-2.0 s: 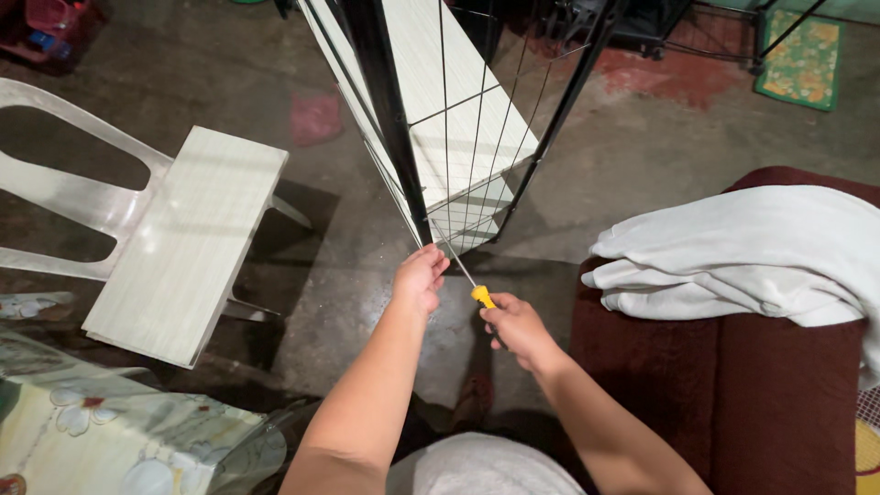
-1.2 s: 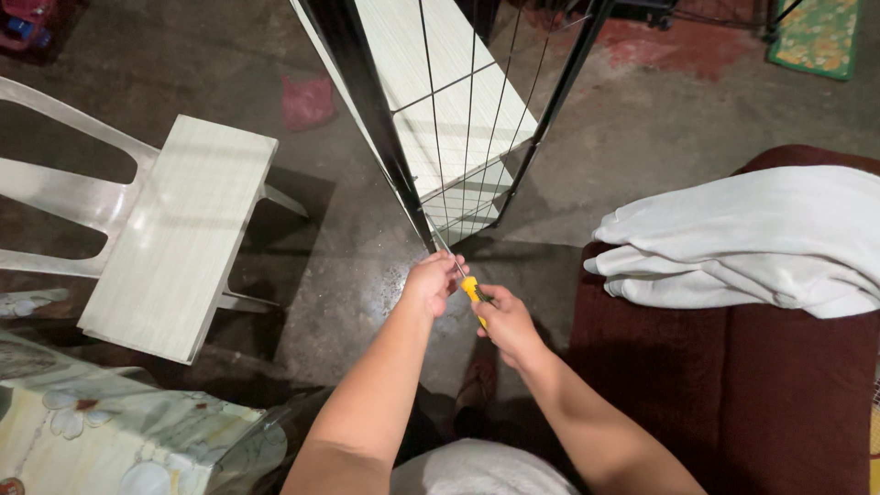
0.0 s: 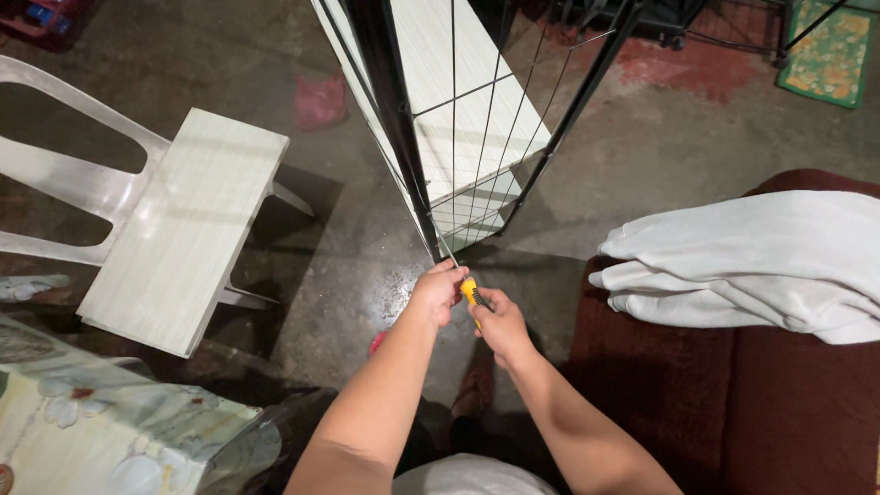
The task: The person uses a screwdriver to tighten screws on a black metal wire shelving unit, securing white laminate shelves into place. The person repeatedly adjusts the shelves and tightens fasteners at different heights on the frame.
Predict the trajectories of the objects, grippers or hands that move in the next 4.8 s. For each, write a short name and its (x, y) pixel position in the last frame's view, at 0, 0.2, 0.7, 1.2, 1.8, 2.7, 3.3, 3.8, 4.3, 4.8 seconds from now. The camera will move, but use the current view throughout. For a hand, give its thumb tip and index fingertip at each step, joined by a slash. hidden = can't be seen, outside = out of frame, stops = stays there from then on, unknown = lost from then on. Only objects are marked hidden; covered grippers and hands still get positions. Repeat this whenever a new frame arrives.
yellow and black screwdriver: (467, 286) (467, 285) (468, 285) (466, 287) (465, 294) (449, 305) (451, 295) (454, 296) (452, 296) (457, 288)
left hand: (463, 271)/(456, 259) (462, 270)/(456, 259) (462, 270)/(458, 260) (462, 272)/(456, 262) (444, 267)/(440, 261) (440, 285)/(441, 276) (441, 274)/(441, 266) (444, 270)/(443, 263) (442, 272)/(442, 265) (409, 244)/(405, 238)
right hand: (471, 305)/(474, 292) (470, 305)/(473, 292) (469, 306)/(473, 291) (479, 304)/(474, 302) (473, 313)/(468, 310) (460, 322)/(455, 315) (466, 318)/(461, 304) (455, 323)/(455, 305) (452, 322)/(461, 300) (472, 309)/(464, 296)

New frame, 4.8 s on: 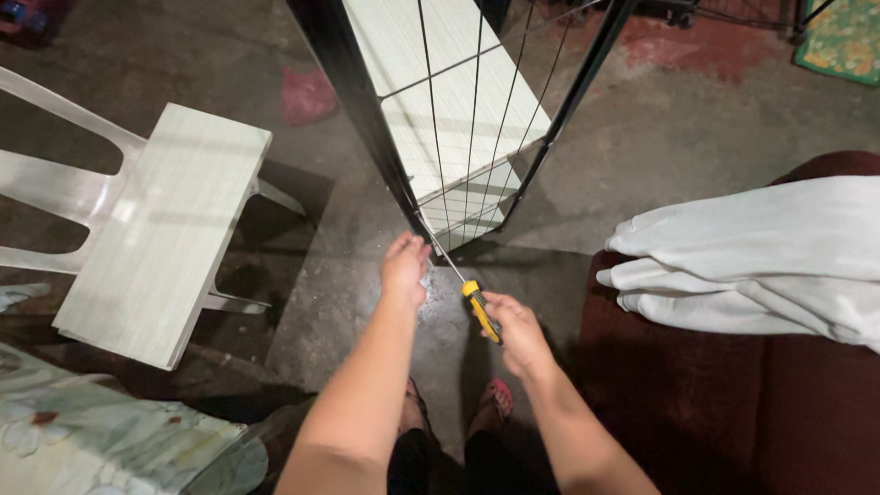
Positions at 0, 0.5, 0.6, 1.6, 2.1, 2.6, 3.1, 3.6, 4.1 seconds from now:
yellow and black screwdriver: (469, 287) (467, 296) (468, 297) (468, 302) (469, 295) (455, 302) (454, 299) (478, 290) (567, 264)
left hand: (417, 242)/(412, 235) (404, 224)/(400, 218) (403, 223)/(399, 217) (424, 218)/(416, 201) (432, 203)/(414, 192) (417, 206)/(397, 202) (412, 214)/(396, 197) (467, 249)/(468, 249) (573, 266)/(574, 257)
right hand: (485, 309)/(477, 295) (473, 330)/(477, 300) (474, 328)/(477, 302) (466, 323)/(472, 319) (473, 316)/(483, 307) (459, 330)/(462, 311) (458, 330)/(466, 304) (478, 325)/(488, 299) (550, 298)/(570, 275)

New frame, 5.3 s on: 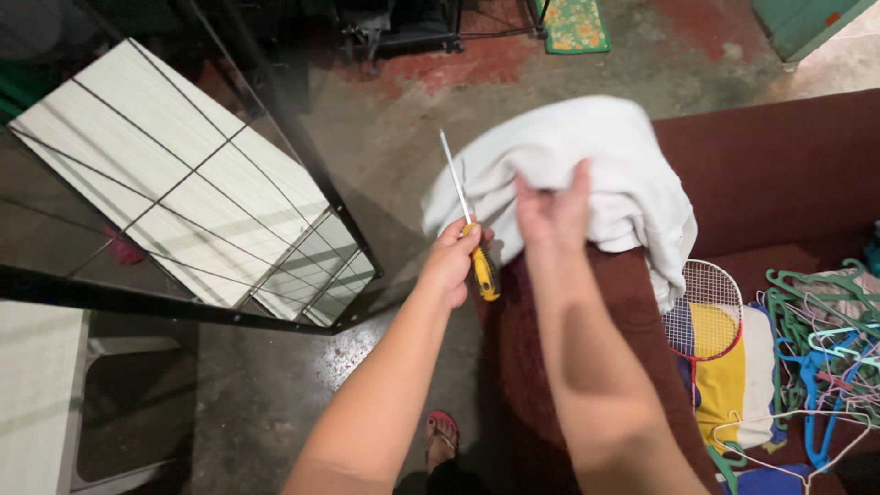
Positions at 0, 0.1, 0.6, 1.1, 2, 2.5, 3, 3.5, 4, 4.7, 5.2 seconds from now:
yellow and black screwdriver: (470, 231) (480, 221) (502, 214) (478, 214) (351, 352) (345, 351) (347, 356) (348, 353) (344, 346) (344, 336) (346, 327)
white cloth: (571, 172) (590, 147) (663, 140) (673, 157) (673, 157) hidden hidden hidden hidden hidden hidden
left hand: (477, 227)/(480, 217) (487, 219)/(490, 209) (508, 210)/(512, 202) (484, 211)/(484, 203) (296, 325)/(300, 320) (283, 316)/(283, 310) (261, 283)/(274, 280) (259, 282)/(275, 279) (256, 282)/(270, 278) (247, 261)/(264, 259) (247, 260)/(265, 256)
right hand: (587, 163)/(558, 147) (640, 141)/(609, 118) (694, 160)/(670, 143) (515, 221)/(503, 212) (362, 374)/(363, 362) (355, 374)/(357, 358) (364, 368)/(361, 359) (363, 377)/(365, 356) (377, 380)/(361, 346) (366, 366)/(356, 336) (369, 343)/(356, 322)

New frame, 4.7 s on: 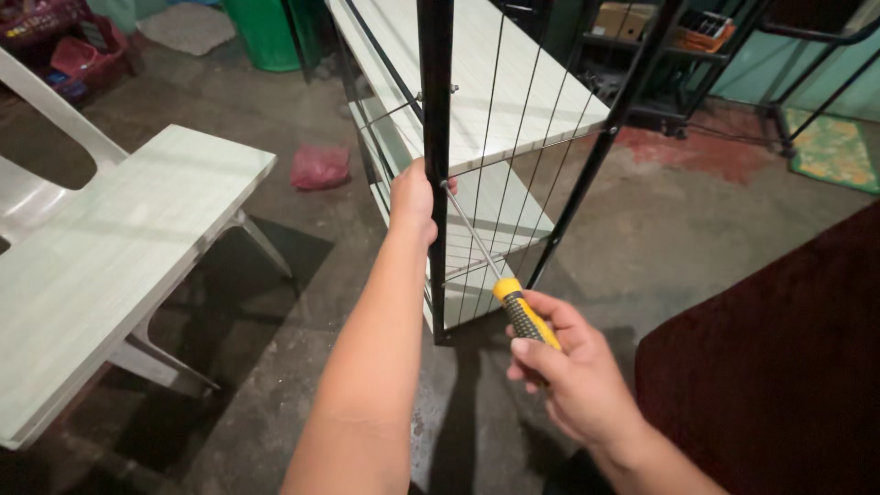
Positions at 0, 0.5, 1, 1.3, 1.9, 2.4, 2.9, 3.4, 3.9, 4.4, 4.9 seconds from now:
yellow and black screwdriver: (506, 287) (518, 274) (499, 284) (507, 293) (495, 289) (511, 283) (508, 287) (502, 296) (504, 286) (499, 290) (509, 287)
right hand: (520, 345)/(518, 301) (543, 313)/(530, 279) (504, 355)/(508, 290) (529, 315)/(517, 293) (499, 341)/(502, 297) (542, 324)/(534, 292) (516, 342)/(532, 289) (508, 346)/(516, 303) (528, 308)/(524, 294) (500, 347)/(508, 306) (540, 333)/(532, 294)

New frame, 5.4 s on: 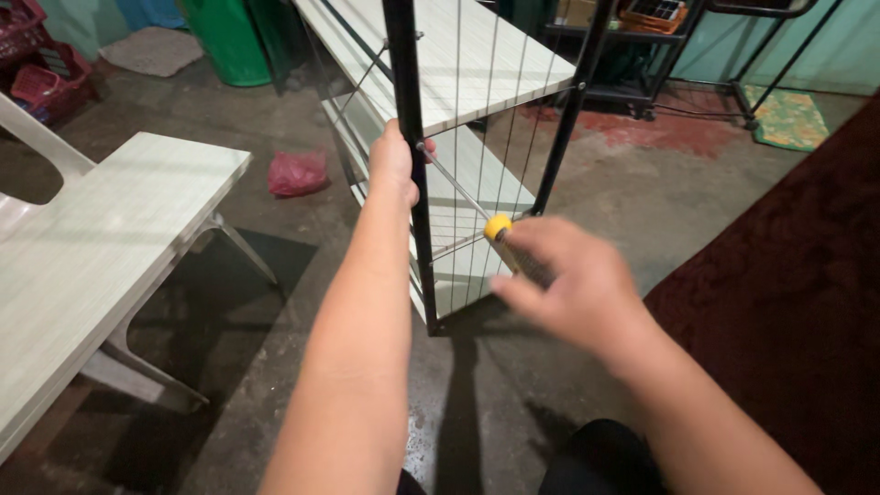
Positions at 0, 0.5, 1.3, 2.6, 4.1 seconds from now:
right hand: (506, 282)/(520, 238) (507, 277)/(515, 239) (548, 268)/(542, 247) (497, 289)/(504, 251) (525, 286)/(525, 241)

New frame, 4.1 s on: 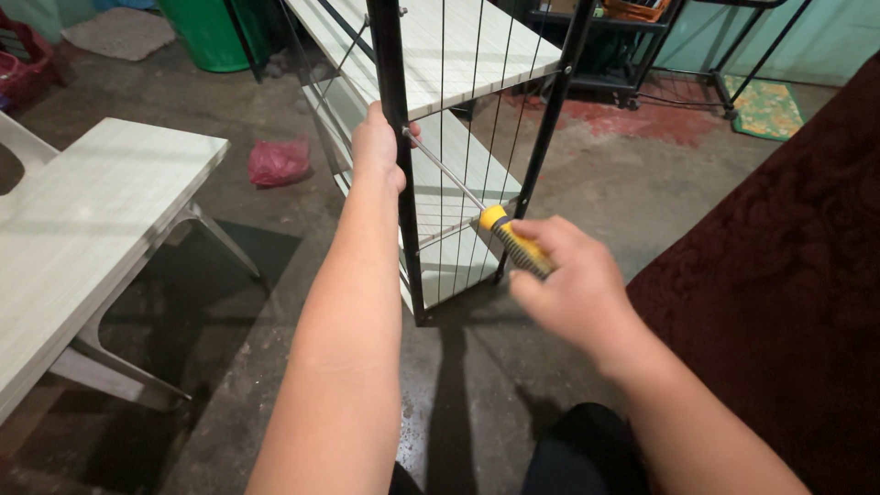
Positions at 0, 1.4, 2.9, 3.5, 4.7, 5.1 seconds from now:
yellow and black screwdriver: (492, 217) (480, 229) (478, 229) (484, 222) (472, 234) (477, 241)
left hand: (383, 99)/(405, 114) (380, 95)/(402, 108) (389, 125)/(397, 130) (389, 129)/(407, 133) (391, 121)/(402, 127) (389, 117)/(402, 128)
right hand: (518, 273)/(518, 228) (506, 267)/(494, 242) (493, 269)/(498, 231) (502, 268)/(511, 229) (488, 275)/(482, 242) (488, 296)/(498, 254)

